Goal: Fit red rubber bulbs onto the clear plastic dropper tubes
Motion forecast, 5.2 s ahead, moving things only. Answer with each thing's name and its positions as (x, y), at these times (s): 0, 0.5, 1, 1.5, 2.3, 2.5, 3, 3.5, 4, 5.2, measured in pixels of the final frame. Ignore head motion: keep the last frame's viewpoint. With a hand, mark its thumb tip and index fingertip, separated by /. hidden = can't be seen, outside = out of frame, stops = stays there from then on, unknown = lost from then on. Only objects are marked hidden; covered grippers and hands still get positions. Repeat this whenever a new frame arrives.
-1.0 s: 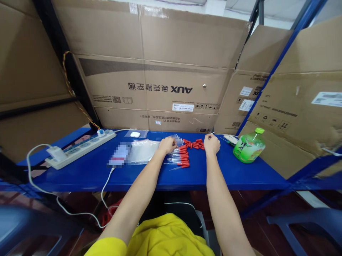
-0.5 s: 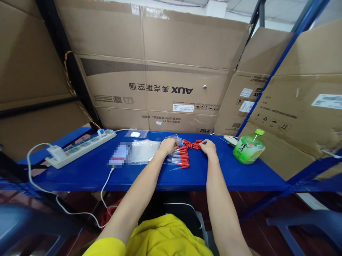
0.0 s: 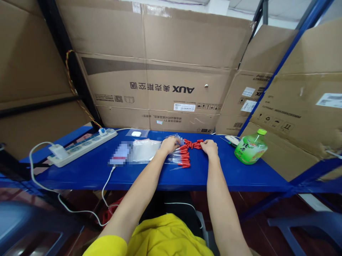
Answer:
red rubber bulb: hidden (201, 140) (196, 136) (186, 133) (186, 134) (186, 134) (187, 134) (186, 135) (187, 136) (184, 135)
left hand: (178, 146)/(179, 144) (178, 145)/(179, 144) (177, 141)/(177, 141) (182, 133)/(185, 136) (182, 134)/(185, 135) (183, 135)/(185, 135) (184, 135)/(186, 136) (182, 137)/(184, 137) (171, 124)/(175, 126) (167, 125)/(167, 132)
right hand: (201, 144)/(202, 145) (201, 140)/(202, 140) (192, 138)/(192, 135) (186, 135)/(185, 134) (188, 135)/(185, 134) (188, 135)/(185, 133) (188, 134)/(186, 132) (186, 136)/(184, 135) (185, 137)/(183, 135) (181, 137)/(180, 136)

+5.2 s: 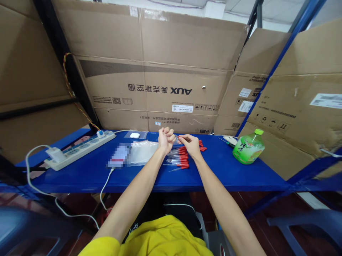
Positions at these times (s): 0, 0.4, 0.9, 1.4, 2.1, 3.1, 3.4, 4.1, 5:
red rubber bulb: hidden hidden hidden hidden hidden hidden hidden (206, 144) (187, 134)
left hand: (165, 126)/(166, 134) (166, 126)/(167, 134) (163, 126)/(166, 133) (166, 126)/(168, 134) (167, 127)/(171, 132) (174, 140)/(174, 142) (171, 135)/(174, 138) (177, 138)/(179, 139) (181, 135)/(182, 140)
right hand: (179, 138)/(179, 138) (179, 138)/(178, 137) (179, 137)/(179, 136) (180, 138)/(180, 137) (181, 137)/(180, 135) (199, 135)/(197, 136) (207, 144)/(205, 142) (205, 147)/(204, 146) (185, 136)/(186, 135)

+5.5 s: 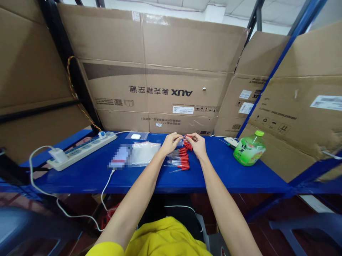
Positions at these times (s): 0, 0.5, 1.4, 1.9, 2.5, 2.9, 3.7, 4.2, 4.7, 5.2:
left hand: (183, 137)/(185, 140) (182, 140)/(184, 141) (163, 128)/(167, 132) (165, 127)/(167, 134) (164, 127)/(167, 134) (164, 127)/(166, 133) (167, 129)/(167, 135) stops
right hand: (186, 137)/(187, 136) (184, 141)/(185, 139) (181, 139)/(181, 139) stops

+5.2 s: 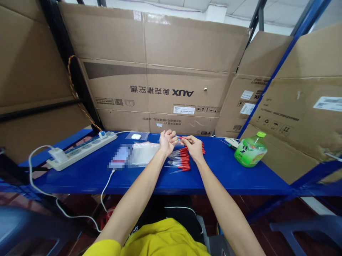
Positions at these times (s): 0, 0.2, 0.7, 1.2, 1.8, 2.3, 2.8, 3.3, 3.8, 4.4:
left hand: (167, 130)/(168, 135) (168, 129)/(168, 135) (168, 129)/(169, 135) (168, 130)/(169, 135) (167, 129)/(168, 135) (169, 131)/(169, 136) (167, 134)/(168, 137) (176, 148)/(176, 148) (174, 137)/(175, 139) (178, 138)/(178, 140)
right hand: (182, 139)/(183, 139) (182, 139)/(183, 139) (182, 140)/(182, 139) (182, 140)/(182, 140) (181, 140)/(182, 138) (182, 140)/(182, 139) (182, 144)/(181, 144) (200, 137)/(197, 139) (203, 147)/(205, 145) (201, 145)/(199, 143)

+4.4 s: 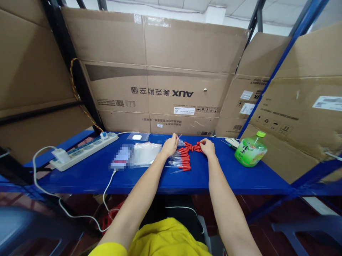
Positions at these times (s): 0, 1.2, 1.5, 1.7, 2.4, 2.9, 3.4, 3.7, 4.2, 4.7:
red rubber bulb: (202, 143) (204, 142) (190, 136) (186, 136) (187, 137) (187, 139) (189, 136) (187, 137) (185, 138) (184, 138)
left hand: (178, 139)/(179, 140) (179, 137)/(180, 140) (180, 136)/(182, 140) (182, 136)/(183, 140) (184, 138)/(186, 140) (184, 139)/(185, 141) (177, 131)/(180, 133) (169, 129)/(174, 132) (165, 127)/(167, 135) (166, 128)/(168, 136)
right hand: (201, 145)/(200, 143) (202, 142)/(201, 143) (190, 138)/(188, 136) (186, 138)/(184, 137) (187, 138)/(186, 137) (185, 140)/(185, 138) (187, 138)/(186, 136) (186, 138)/(185, 137) (182, 139)/(182, 138) (182, 139)/(182, 139)

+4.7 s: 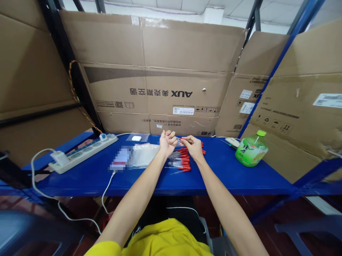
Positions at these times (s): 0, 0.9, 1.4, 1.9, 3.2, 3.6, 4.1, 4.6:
red rubber bulb: (183, 139) (183, 139) (186, 146) hidden hidden hidden hidden hidden
clear plastic dropper tube: (174, 138) (175, 139) (178, 147) hidden hidden hidden hidden hidden
red rubber bulb: hidden hidden hidden hidden (202, 137) (200, 141) (191, 136) (189, 137)
left hand: (165, 129)/(167, 136) (169, 130)/(171, 136) (176, 150)/(178, 150) (172, 141)/(172, 144) (180, 140)/(181, 142) (180, 140)/(181, 142) (182, 138)/(183, 143) (183, 138)/(185, 141)
right hand: (181, 140)/(182, 140) (182, 140)/(181, 139) (182, 148)/(182, 150) (208, 140)/(206, 138) (199, 137)/(198, 136) (196, 141)/(195, 142) (190, 138)/(192, 136) (188, 138)/(189, 137)

